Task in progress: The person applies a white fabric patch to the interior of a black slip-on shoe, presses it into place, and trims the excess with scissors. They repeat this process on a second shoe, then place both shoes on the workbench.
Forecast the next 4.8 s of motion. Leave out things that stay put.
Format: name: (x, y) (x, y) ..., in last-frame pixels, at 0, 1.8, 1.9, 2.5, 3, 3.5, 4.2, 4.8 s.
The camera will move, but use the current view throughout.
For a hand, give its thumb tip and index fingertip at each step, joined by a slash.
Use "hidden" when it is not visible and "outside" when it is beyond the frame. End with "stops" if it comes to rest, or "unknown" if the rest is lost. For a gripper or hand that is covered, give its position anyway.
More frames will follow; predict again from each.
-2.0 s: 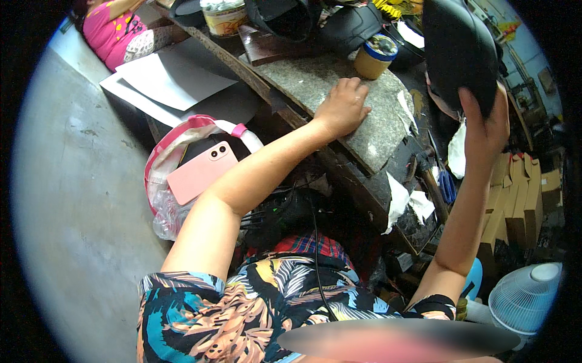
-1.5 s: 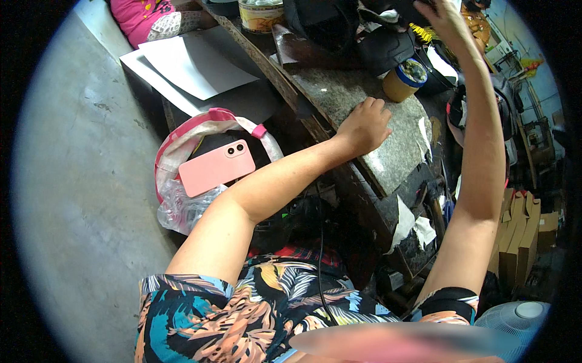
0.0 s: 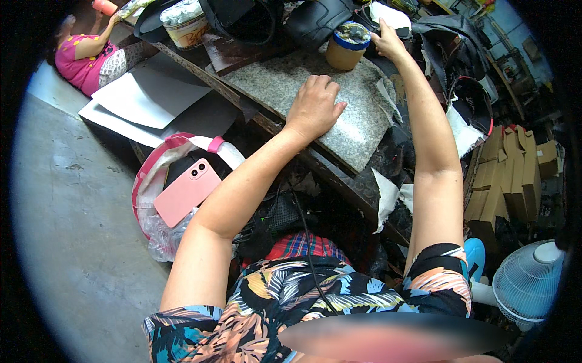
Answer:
black shoe upper with white lining: (387, 20) (383, 164) (379, 160) (301, 155) (316, 173) (349, 133) (335, 119) (329, 126)
black shoe upper with white lining: hidden (379, 111) (377, 110) (375, 86) (400, 89) (396, 79) stops
left hand: (343, 105)/(335, 90) (326, 111)/(324, 91) (331, 125)/(320, 95) (242, 144)/(265, 141) (287, 117)/(286, 138) (355, 84)/(357, 72) (354, 203)/(365, 175) (315, 172)/(328, 144)
right hand: (369, 26)/(379, 16) (370, 219)/(387, 204) (360, 219)/(375, 204) (375, 111)/(394, 74) (415, 97)/(427, 67) (369, 120)/(362, 115) (369, 125)/(376, 103) (367, 131)/(370, 114)

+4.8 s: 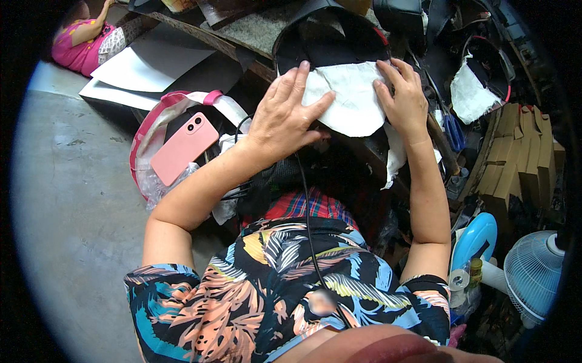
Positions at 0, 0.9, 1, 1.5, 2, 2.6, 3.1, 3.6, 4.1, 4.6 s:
black shoe upper with white lining: (335, 71) outside (310, 24) (356, 40) (342, 58) (282, 30) (339, 85) (328, 90) outside hidden
black shoe upper with white lining: (400, 16) (400, 16) (400, 16) (406, 8) (445, 10) (383, 46) (379, 42) (343, 43) outside hidden
left hand: (321, 123)/(334, 91) (270, 17)/(272, 6) (275, 15)/outside (340, 64)/(324, 32) (324, 59)/(309, 44) (313, 59)/(312, 49) (267, 13)/(298, 12) (272, 21)/(260, 12) (306, 28)/(292, 13) (305, 29)/(294, 20)
right hand: (378, 82)/(382, 64) (397, 87)/(411, 42) (353, 104)/(365, 50) (412, 3)/(426, 1) (428, 70)/(425, 60) (411, 165)/(404, 150) (465, 92)/(450, 75) (387, 113)/(386, 86) outside outside

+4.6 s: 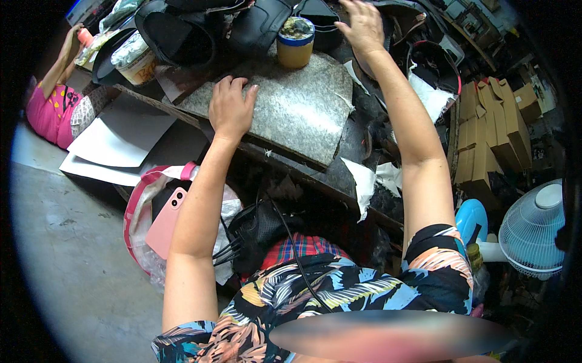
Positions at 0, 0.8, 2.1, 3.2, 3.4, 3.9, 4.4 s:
left hand: (255, 87)/(244, 80) (187, 86)/(177, 61) (306, 288)/(332, 268) (322, 276)/(342, 250) (319, 281)/(340, 254) (323, 283)/(340, 253) (326, 290)/(341, 259)
right hand: (339, 24)/(342, 3) (391, 90)/(407, 64) (373, 204)/(380, 157) (385, 226)/(392, 180) (389, 239)/(393, 190) (396, 253)/(401, 203) (395, 272)/(401, 230)

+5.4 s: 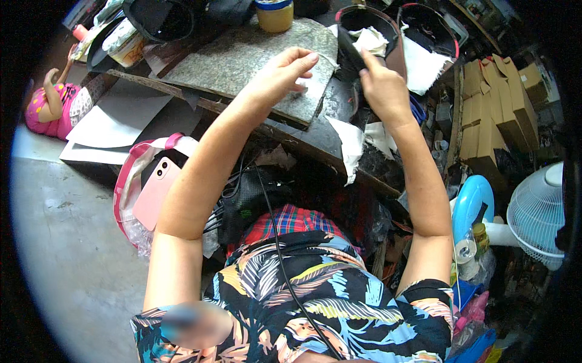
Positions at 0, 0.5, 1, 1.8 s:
brown shoe upper with white lining: (371, 44) (296, 56) (302, 81) (314, 76)
left hand: (313, 53)/(313, 55) (266, 43)/(264, 21) (279, 88)/(283, 76) (304, 66)/(299, 57)
right hand: (359, 72)/(361, 48) (286, 115)/(288, 96) (321, 62)/(313, 35) (329, 62)/(325, 62)

